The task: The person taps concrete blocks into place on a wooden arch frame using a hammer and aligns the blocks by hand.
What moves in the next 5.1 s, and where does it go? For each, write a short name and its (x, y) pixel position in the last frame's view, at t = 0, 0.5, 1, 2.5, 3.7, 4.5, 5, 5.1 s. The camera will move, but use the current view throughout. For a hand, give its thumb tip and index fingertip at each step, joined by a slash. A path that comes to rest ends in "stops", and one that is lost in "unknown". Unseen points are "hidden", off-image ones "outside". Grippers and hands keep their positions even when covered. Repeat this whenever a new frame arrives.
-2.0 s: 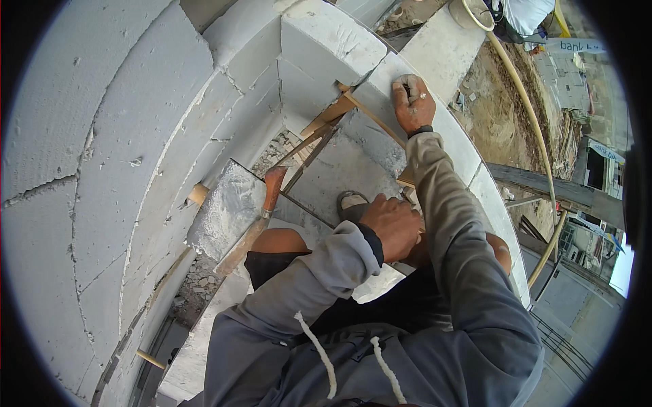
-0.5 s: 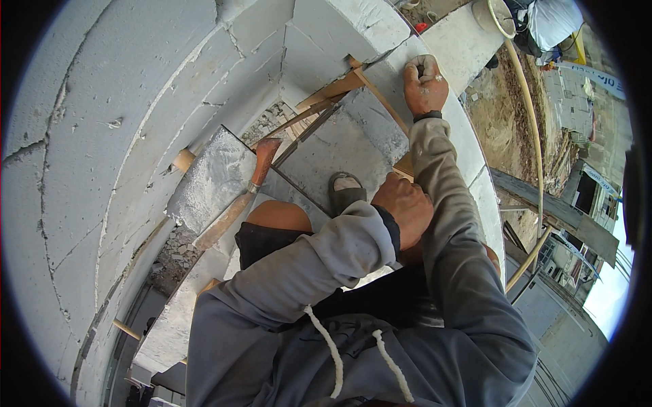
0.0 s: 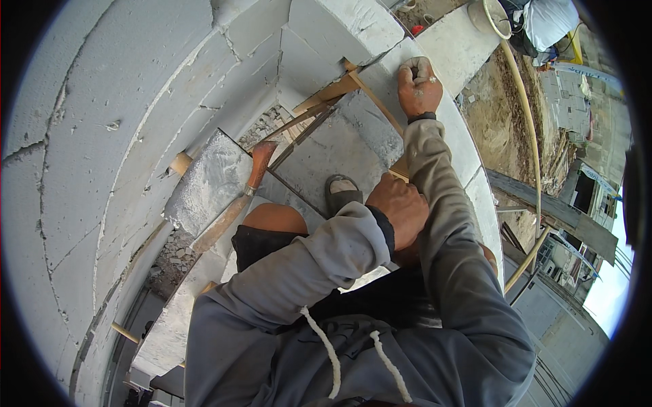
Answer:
small grey piece of concrete block: (415, 70) (415, 68) (414, 67) (412, 68) (407, 75) (417, 66) (411, 81) (429, 77)
right hand: (404, 68)/(407, 68) (408, 66)/(411, 65) (406, 66)/(410, 65) (406, 66)/(408, 65) (401, 74)/(402, 73) (408, 66)/(411, 64) (405, 84)/(404, 83) (423, 76)/(422, 75)

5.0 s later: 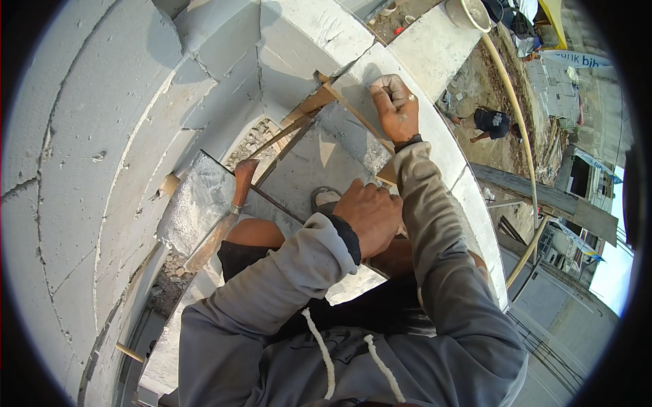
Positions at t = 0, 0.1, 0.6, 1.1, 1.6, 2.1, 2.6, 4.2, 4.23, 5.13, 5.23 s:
small grey piece of concrete block: (384, 88) (403, 81) (384, 68) (391, 68) (389, 69) (385, 74) (369, 102) (360, 88) (353, 102) (396, 109) (429, 124)
left hand: (391, 228)/(385, 208) (392, 229)/(386, 210) (390, 229)/(384, 209) (393, 229)/(384, 211) (395, 230)/(386, 211) (395, 234)/(387, 215) (389, 238)/(383, 220) (395, 230)/(387, 213) (395, 230)/(387, 213) (397, 246)/(384, 231) (398, 231)/(386, 215)
right hand: (377, 90)/(377, 90) (396, 80)/(396, 80) (374, 72)/(379, 69) (384, 68)/(389, 65) (384, 75)/(384, 71) (380, 80)/(384, 75) (365, 108)/(367, 104) (357, 96)/(361, 93) (357, 98)/(361, 95) (394, 125)/(392, 125) (427, 134)/(427, 132)

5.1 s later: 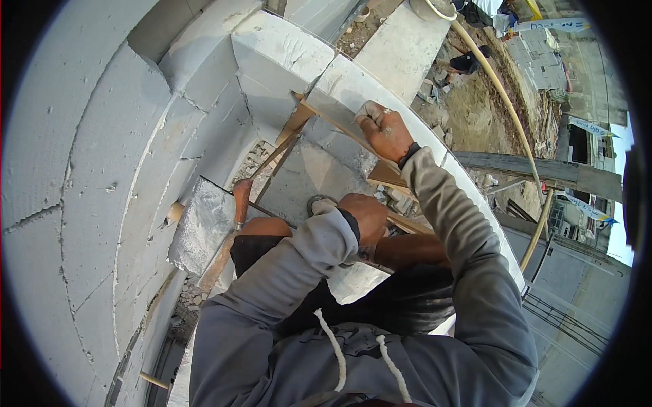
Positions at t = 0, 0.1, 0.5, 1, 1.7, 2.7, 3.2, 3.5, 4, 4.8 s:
small grey piece of concrete block: (364, 112) (399, 120) (463, 159) hidden hidden hidden hidden (453, 313) (464, 199) (460, 183)
left hand: (386, 237)/(372, 225) (385, 223)/(373, 211) (375, 154)/(366, 127) (355, 135)/(349, 109) (345, 132)/(357, 103) (348, 135)/(354, 98) (359, 136)/(356, 99) (385, 133)/(356, 95) (383, 128)/(351, 87) (379, 126)/(345, 84)
right hand: (364, 127)/(363, 127) (399, 129)/(399, 127) (458, 162)/(456, 163) (531, 34)/(516, 23) (421, 344)/(416, 343) (359, 354)/(356, 356) (378, 352)/(376, 352) (454, 312)/(453, 308) (465, 199)/(460, 195) (457, 186)/(457, 184)

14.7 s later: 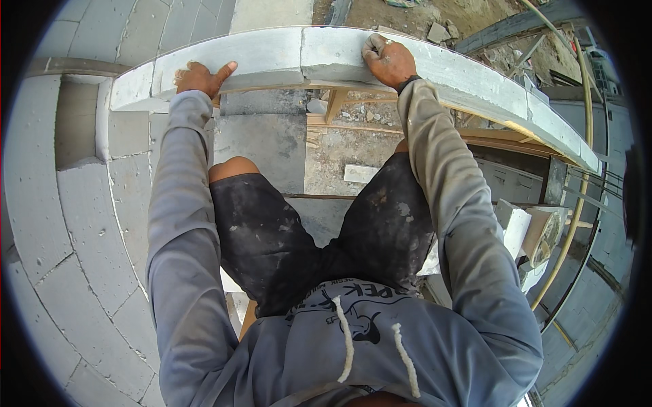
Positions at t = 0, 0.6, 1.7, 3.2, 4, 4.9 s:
small grey piece of concrete block: (372, 45) (374, 42) (369, 47) (354, 38) (349, 42) (349, 42)
right hand: (366, 50)/(371, 47) (367, 46)/(372, 44) (368, 53)/(368, 50) (347, 44)/(350, 42) stops

